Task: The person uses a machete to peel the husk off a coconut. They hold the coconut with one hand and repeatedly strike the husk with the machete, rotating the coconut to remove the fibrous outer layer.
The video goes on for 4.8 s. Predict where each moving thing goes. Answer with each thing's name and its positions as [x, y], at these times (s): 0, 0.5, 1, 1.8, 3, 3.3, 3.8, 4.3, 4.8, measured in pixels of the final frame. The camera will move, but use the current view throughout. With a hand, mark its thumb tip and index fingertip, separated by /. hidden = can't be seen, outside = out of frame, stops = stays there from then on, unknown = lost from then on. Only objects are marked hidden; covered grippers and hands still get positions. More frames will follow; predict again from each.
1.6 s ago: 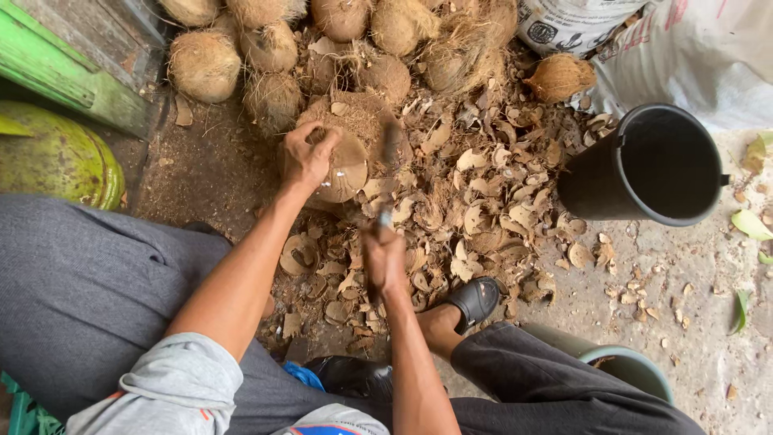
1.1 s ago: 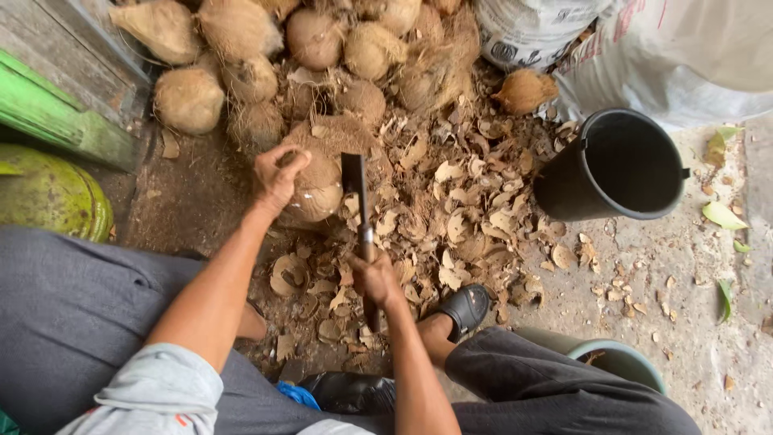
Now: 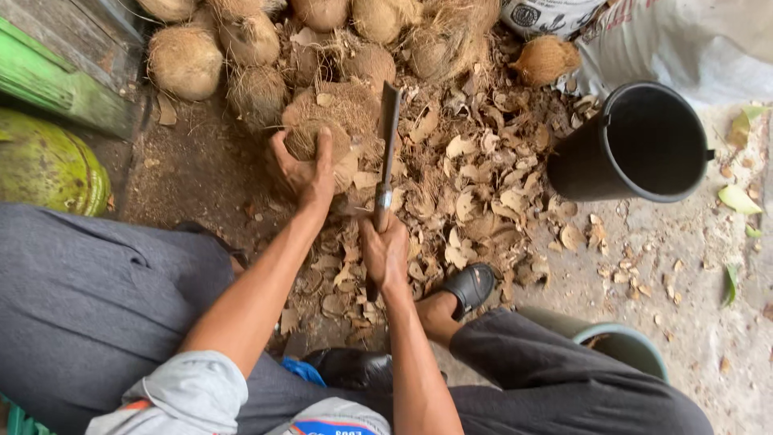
brown coconut with chipped shell: [319, 155] [315, 168] [306, 167] [311, 168] [307, 175] [311, 164] [314, 177] [307, 166] [315, 171]
machete with wooden handle: [384, 190] [384, 217] [365, 213] [376, 213] [365, 214] [369, 206] [359, 221] [359, 220] [375, 224]
left hand: [333, 139]/[298, 139] [308, 137]/[285, 138] [309, 142]/[296, 142] [305, 134]/[304, 141] [298, 135]/[296, 145] [305, 130]/[302, 142] [314, 140]/[300, 143] [289, 141]/[285, 152] [328, 150]/[308, 141]
right hand: [363, 226]/[368, 243] [367, 238]/[370, 245] [355, 234]/[360, 243] [357, 227]/[357, 249] [352, 231]/[356, 249] [356, 219]/[354, 238] [351, 239]/[351, 248] [341, 254]/[342, 263] [360, 245]/[367, 254]

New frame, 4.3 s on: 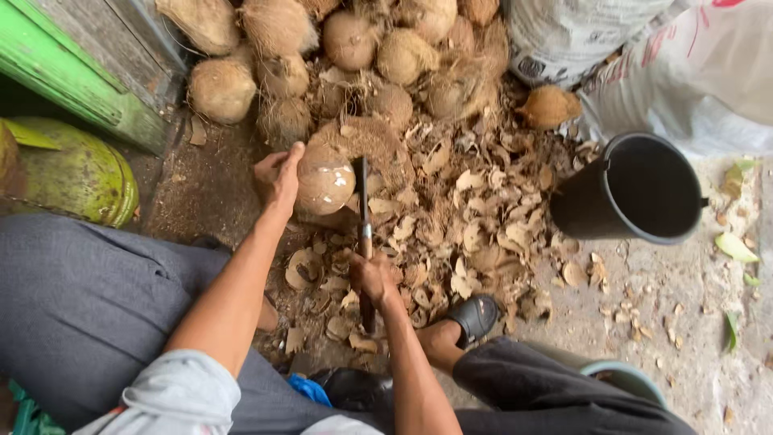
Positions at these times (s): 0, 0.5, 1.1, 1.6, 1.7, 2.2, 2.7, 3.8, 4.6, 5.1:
brown coconut with chipped shell: [319, 179] [327, 183] [331, 183] [337, 182] [332, 181] [344, 185] [325, 181] [330, 177] [337, 184] [329, 184]
machete with wooden handle: [366, 232] [381, 236] [396, 220] [428, 213] [405, 223] [387, 229] [378, 225] [379, 228] [417, 204] [387, 220]
left hand: [304, 154]/[299, 164] [340, 164]/[322, 155] [338, 151]/[330, 154] [336, 151]/[332, 159] [340, 149]/[332, 160] [349, 152]/[339, 160] [321, 154]/[317, 151] [333, 160]/[318, 150] [337, 168]/[322, 152] [336, 167]/[324, 146]
right hand: [347, 263]/[347, 272] [365, 255]/[372, 264] [370, 236]/[375, 257] [377, 234]/[378, 254] [374, 235]/[375, 256] [359, 246]/[361, 257] [355, 246]/[362, 259] [360, 242]/[364, 258] [380, 230]/[378, 242] [368, 236]/[371, 253]

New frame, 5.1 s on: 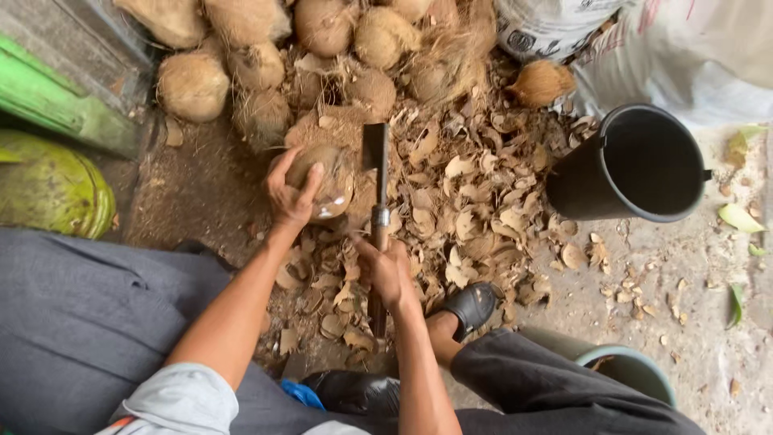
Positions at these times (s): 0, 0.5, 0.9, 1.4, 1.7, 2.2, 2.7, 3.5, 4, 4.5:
brown coconut with chipped shell: [319, 181] [323, 178] [325, 185] [325, 178] [318, 170] [329, 181] [328, 176] [330, 183] [336, 187] [342, 189]
machete with wooden handle: [380, 216] [367, 228] [403, 206] [397, 199] [363, 213] [370, 229] [363, 228] [458, 218] [395, 225] [395, 225]
left hand: [324, 163]/[311, 141] [320, 165]/[309, 146] [320, 160]/[307, 148] [319, 161]/[304, 149] [320, 160]/[305, 148] [322, 160]/[310, 148] [356, 183]/[298, 143] [349, 187]/[330, 149] [343, 155]/[334, 155] [350, 155]/[341, 157]
right hand: [362, 234]/[365, 252] [355, 248]/[360, 254] [365, 226]/[365, 239] [365, 227]/[372, 250] [350, 242]/[354, 255] [348, 248]/[353, 258] [343, 249]/[346, 260] [434, 225]/[433, 240] [379, 235]/[387, 254] [373, 237]/[378, 256]

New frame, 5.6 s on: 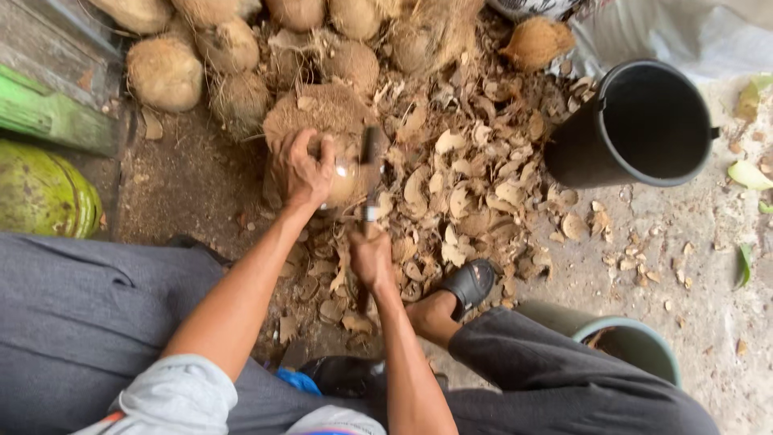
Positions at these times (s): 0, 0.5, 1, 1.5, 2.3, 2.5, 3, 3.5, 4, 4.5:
brown coconut with chipped shell: [329, 170] [305, 184] [309, 184] [312, 179] [313, 172] [314, 182] [312, 185] [302, 189] [305, 189] [309, 191]
machete with wooden handle: [370, 213] [384, 208] [355, 223] [355, 217] [379, 198] [382, 205] [364, 213] [364, 210] [354, 226] [371, 217]
left hand: [328, 148]/[320, 149] [293, 155]/[291, 149] [306, 146]/[300, 154] [312, 149]/[302, 157] [305, 154]/[299, 158] [304, 158]/[296, 156] [303, 157]/[293, 153] [302, 161]/[292, 159] [310, 171]/[283, 162] [308, 159]/[293, 165]
right hand: [360, 229]/[364, 244] [364, 226]/[372, 245] [347, 238]/[345, 253] [346, 238]/[350, 252] [356, 230]/[356, 243] [354, 227]/[358, 244] [346, 237]/[349, 248] [346, 227]/[351, 241] [337, 253]/[340, 262] [353, 239]/[362, 252]

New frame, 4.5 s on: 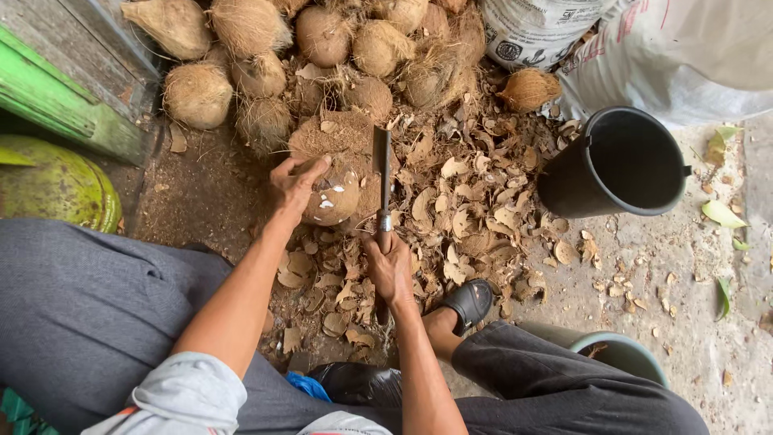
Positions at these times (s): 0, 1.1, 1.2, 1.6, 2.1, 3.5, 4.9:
brown coconut with chipped shell: [325, 191] [323, 199] [320, 186] [307, 192] [330, 177] [339, 183] [343, 178]
machete with wooden handle: [384, 219] [368, 237] [373, 224] [357, 233] [384, 223] [391, 215] [397, 210]
left hand: [327, 160]/[310, 166] [321, 156]/[308, 168] [311, 157]/[295, 172] [290, 153]/[285, 167] [334, 149]/[313, 152] [338, 147]/[325, 156] [342, 146]/[325, 149]
right hand: [366, 239]/[373, 252] [359, 247]/[363, 258] [362, 248]/[367, 257] [339, 250]/[345, 262] [371, 239]/[372, 250] [373, 229]/[375, 251] [374, 226]/[375, 242]

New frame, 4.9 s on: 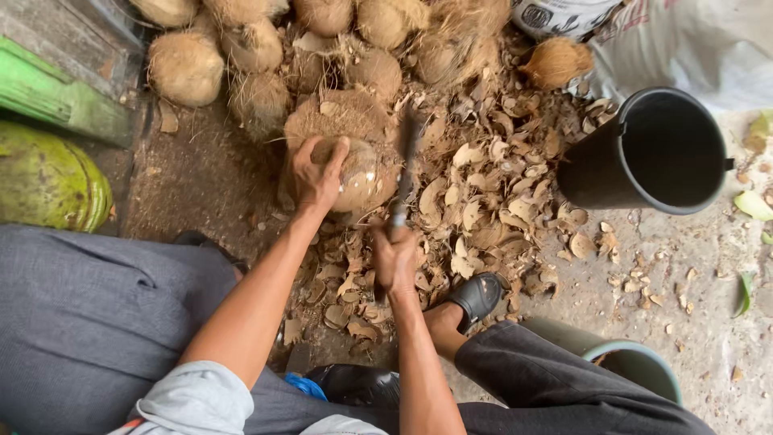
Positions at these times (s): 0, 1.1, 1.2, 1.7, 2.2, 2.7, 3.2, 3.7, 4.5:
brown coconut with chipped shell: [342, 173] [336, 174] [334, 189] [330, 180] [329, 171] [332, 171] [320, 171] [318, 180] [320, 171]
machete with wooden handle: [399, 208] [380, 221] [375, 240] [395, 227] [395, 210] [419, 204] [393, 205] [400, 206] [364, 219]
left hand: [340, 140]/[324, 142] [340, 147]/[321, 146] [340, 151]/[320, 146] [346, 169]/[315, 149] [344, 151]/[319, 133] [340, 146]/[319, 132] [313, 153]/[298, 142] [309, 159]/[292, 137] [316, 150]/[299, 126]
right hand: [374, 225]/[376, 241] [363, 244]/[366, 254] [362, 242]/[364, 249] [376, 238]/[380, 245] [372, 230]/[378, 243] [377, 222]/[376, 239] [369, 224]/[374, 243] [368, 221]/[369, 244] [346, 240]/[355, 249]

